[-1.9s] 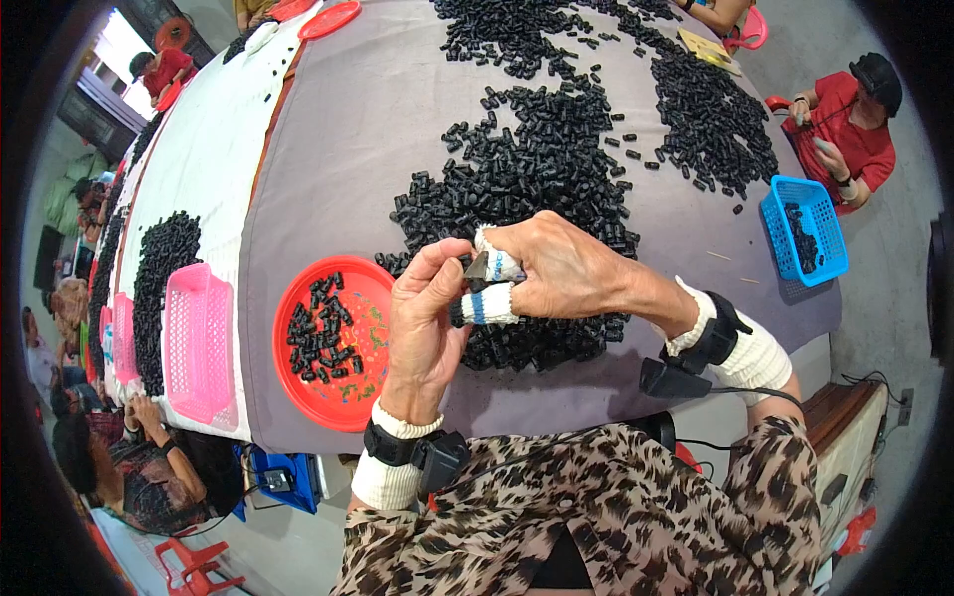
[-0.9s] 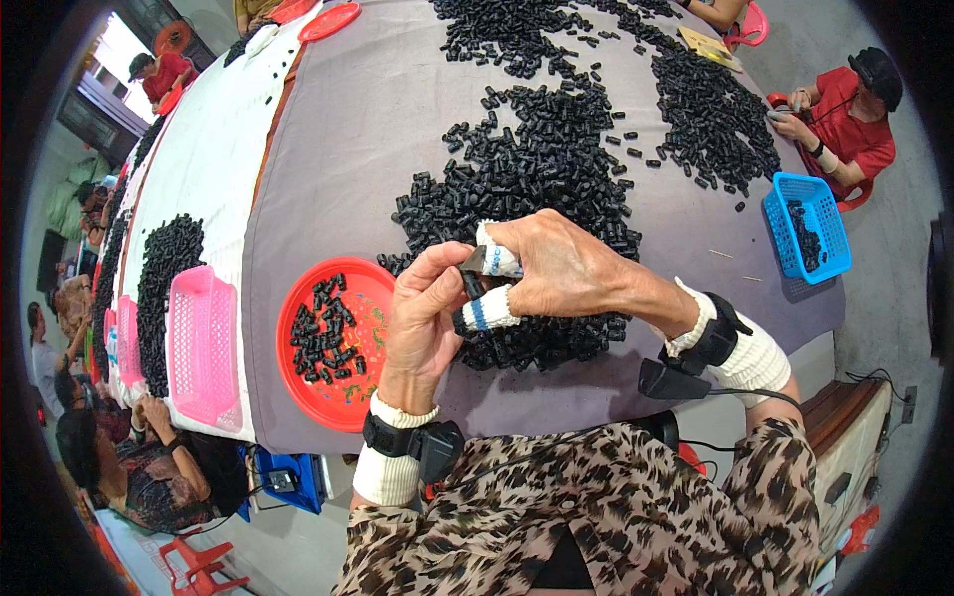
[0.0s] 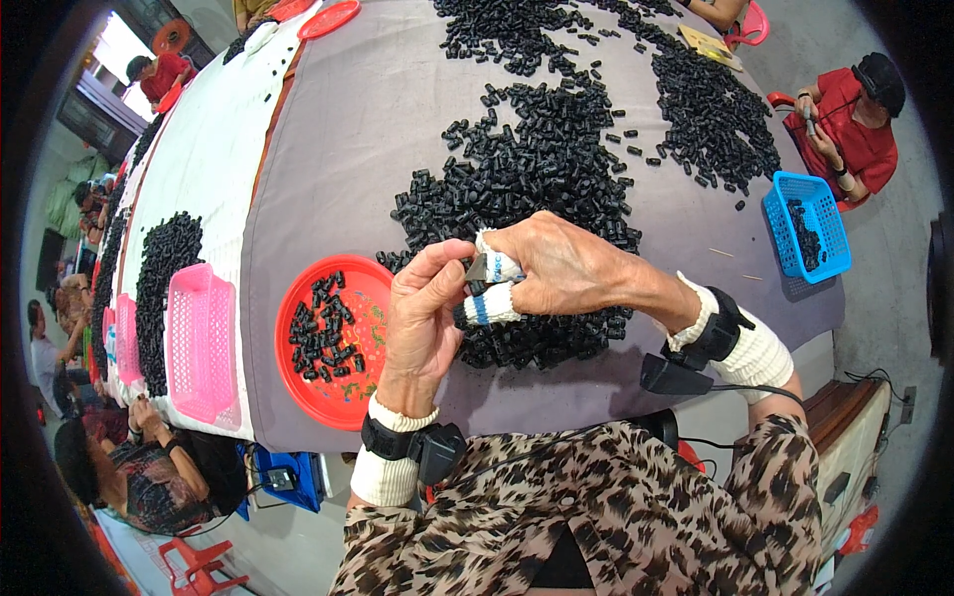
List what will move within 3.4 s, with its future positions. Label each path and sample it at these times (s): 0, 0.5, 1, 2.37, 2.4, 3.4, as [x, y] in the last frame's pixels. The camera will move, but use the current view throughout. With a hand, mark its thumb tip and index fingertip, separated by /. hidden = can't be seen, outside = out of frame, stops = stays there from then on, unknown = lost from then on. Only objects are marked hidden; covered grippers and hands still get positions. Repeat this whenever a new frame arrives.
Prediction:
small metal trimming blade: [477, 268] [479, 264] [480, 278] [480, 270] [480, 270] [587, 196]
left hand: [452, 264]/[464, 244] [458, 265]/[469, 249] [461, 269]/[468, 251] [457, 272]/[469, 252] [457, 272]/[469, 252] [525, 242]/[516, 219]
right hand: [486, 311]/[514, 274] [484, 315]/[512, 274] [491, 313]/[516, 278] [484, 316]/[512, 281] [483, 316]/[511, 282] [604, 224]/[597, 223]

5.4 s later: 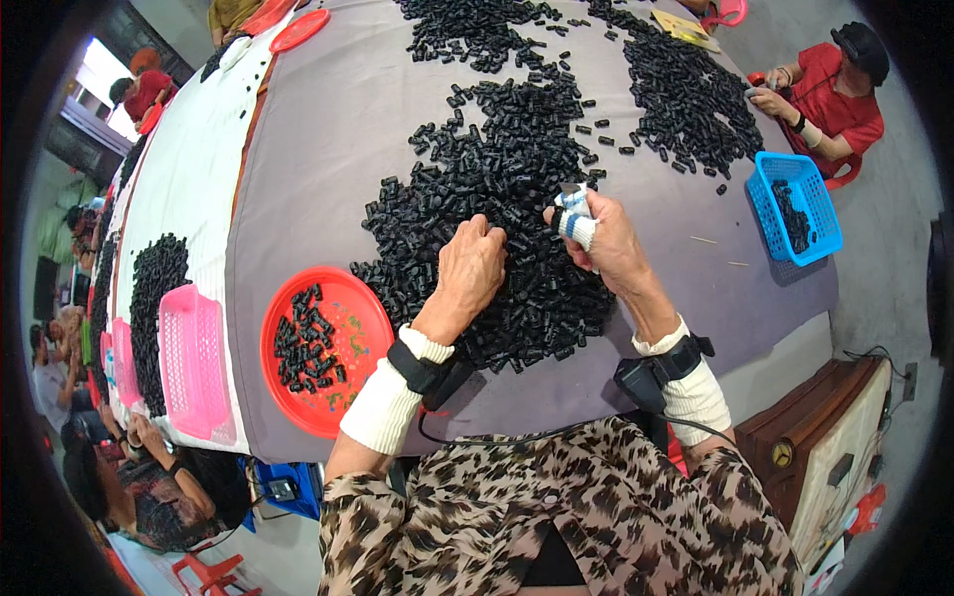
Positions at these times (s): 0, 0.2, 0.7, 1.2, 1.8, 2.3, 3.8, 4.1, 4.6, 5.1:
small metal trimming blade: [569, 189] [553, 193] [411, 225] [386, 247] [426, 244] [442, 267] [427, 250] [425, 253] [426, 260] [434, 260]
small black plastic part: hidden [492, 248] [374, 266] [369, 279] [396, 266] [419, 284] [415, 272] [423, 275] [426, 281] [425, 283]
left hand: [501, 253]/[499, 234] [488, 251]/[484, 241] [353, 265]/[368, 242] [348, 283]/[357, 249] [375, 279]/[371, 241] [396, 283]/[408, 242] [391, 267]/[405, 236] [396, 267]/[410, 236] [401, 269]/[413, 242] [402, 271]/[415, 249]
right hand: [557, 210]/[551, 219] [536, 218]/[536, 222] [401, 272]/[401, 237] [387, 299]/[399, 259] [417, 263]/[420, 232] [441, 282]/[410, 264] [420, 305]/[446, 264] [425, 302]/[455, 259] [427, 303]/[454, 267] [433, 311]/[456, 276]

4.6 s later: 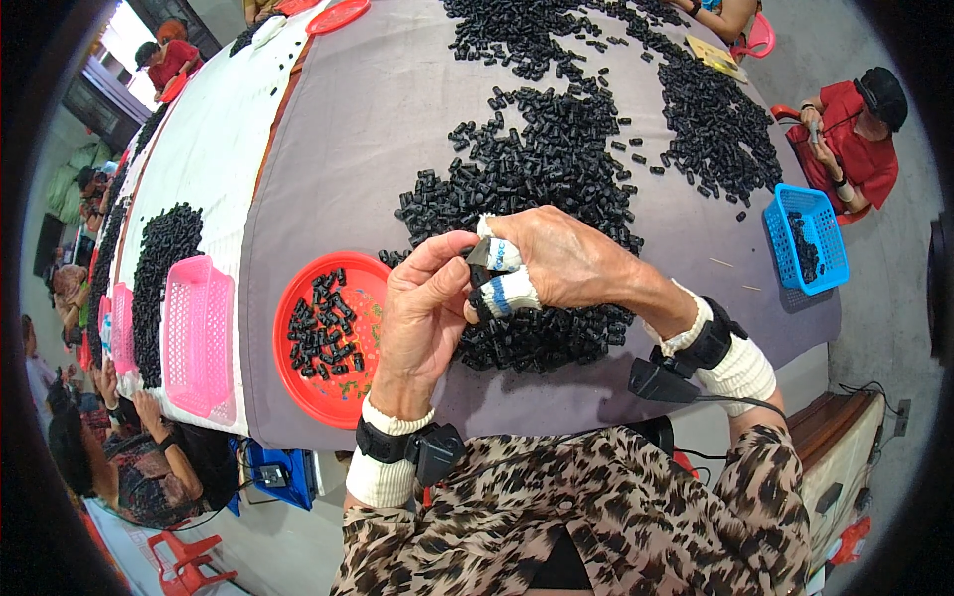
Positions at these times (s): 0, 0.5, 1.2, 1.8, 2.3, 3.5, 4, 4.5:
small metal trimming blade: [480, 253] [489, 254] [486, 264] [485, 272] [482, 264] [487, 264] [482, 269] [469, 266]
left hand: [456, 260]/[468, 234] [458, 262]/[471, 242] [465, 265]/[475, 247] [461, 270]/[470, 248] [452, 275]/[466, 249] [466, 270]/[475, 248] [466, 268]/[473, 245] [446, 273]/[455, 251]
right hand: [479, 296]/[504, 264] [487, 304]/[507, 273] [486, 322]/[512, 276] [487, 306]/[501, 276] [484, 324]/[504, 282] [487, 317]/[507, 279] [487, 297]/[500, 268] [469, 323]/[487, 281]

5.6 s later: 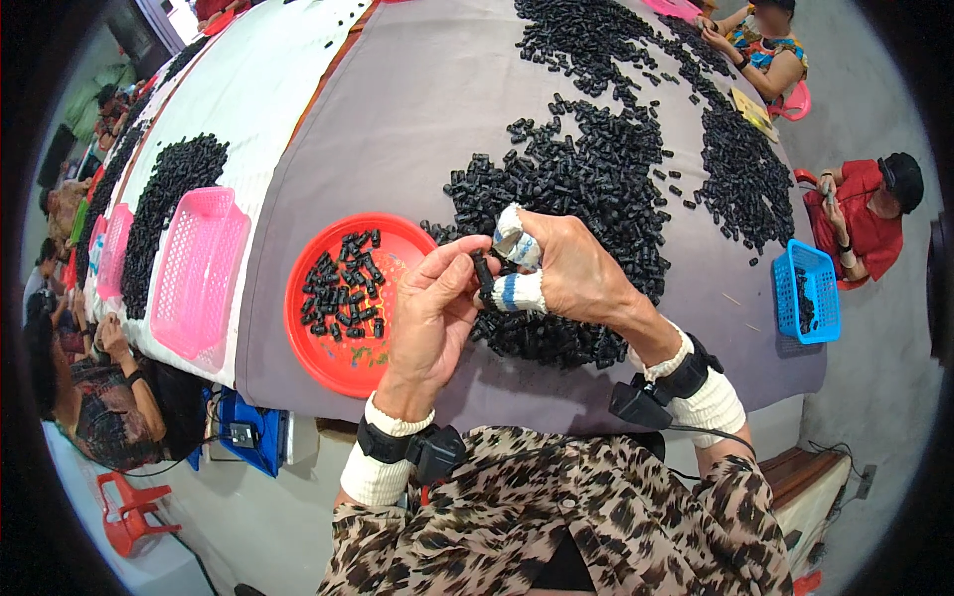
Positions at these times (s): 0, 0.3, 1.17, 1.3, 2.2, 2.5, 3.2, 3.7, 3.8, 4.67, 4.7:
small metal trimming blade: [505, 243] [490, 264] [520, 270] [558, 221] [628, 242] [626, 246] [580, 218] [565, 231] [561, 234] [556, 247] [557, 245]
small black plastic part: [483, 271] [476, 287] [462, 281] [384, 276] hidden hidden hidden hidden hidden hidden hidden
small black plastic part: hidden hidden hidden hidden hidden [556, 260] [557, 240] [562, 250] [563, 254] [556, 264] [555, 264]
left hand: [461, 257]/[479, 241] [452, 271]/[470, 252] [441, 269]/[449, 255] [377, 274]/[378, 260] [561, 265]/[552, 255] [558, 267]/[549, 256] [543, 235]/[554, 210] [546, 232]/[558, 210] [547, 238]/[562, 214] [546, 240]/[558, 225] [547, 239]/[559, 223]
right hand: [492, 290]/[512, 261] [482, 315]/[497, 279] [519, 303]/[524, 280] [557, 246]/[550, 244] [620, 262]/[622, 269] [621, 269]/[618, 267] [570, 264]/[575, 242] [562, 277]/[575, 252] [560, 278]/[567, 247] [559, 285]/[570, 267] [559, 285]/[570, 267]

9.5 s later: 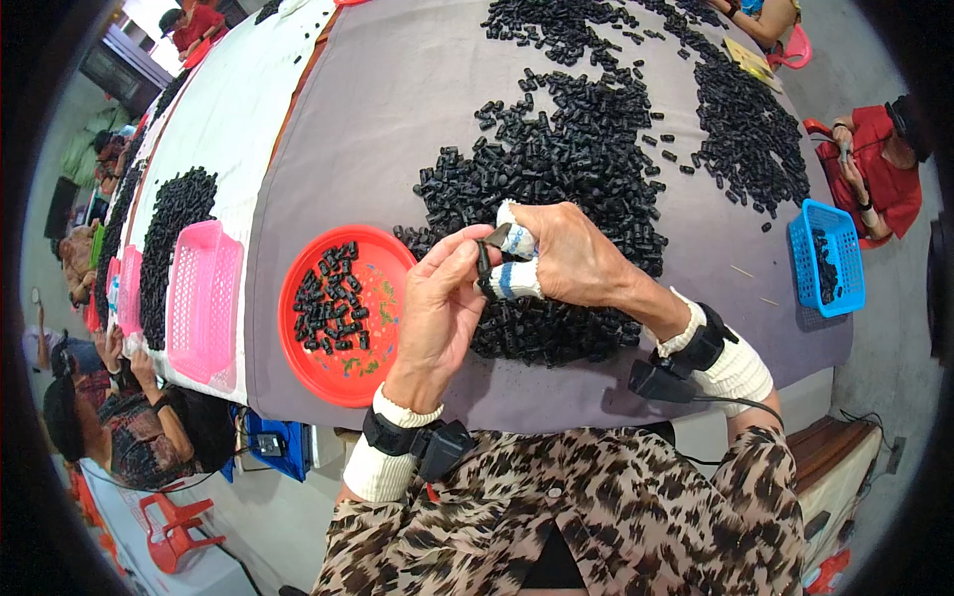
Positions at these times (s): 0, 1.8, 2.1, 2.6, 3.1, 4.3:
small metal trimming blade: [499, 235] [521, 231] [576, 203] [607, 220] [549, 197] [507, 194]
small black plastic part: [483, 259] [438, 279] hidden hidden hidden hidden
small black plastic part: hidden hidden hidden hidden [414, 113] [486, 259]
left hand: [470, 248]/[481, 227] [417, 272]/[425, 254] [486, 271]/[482, 260] [545, 251]/[534, 245] [400, 122]/[406, 111] [468, 255]/[481, 222]
right hand: [495, 280]/[512, 253] [512, 269]/[519, 251] [572, 228]/[576, 229] [597, 242]/[613, 247] [548, 228]/[547, 213] [497, 235]/[501, 215]

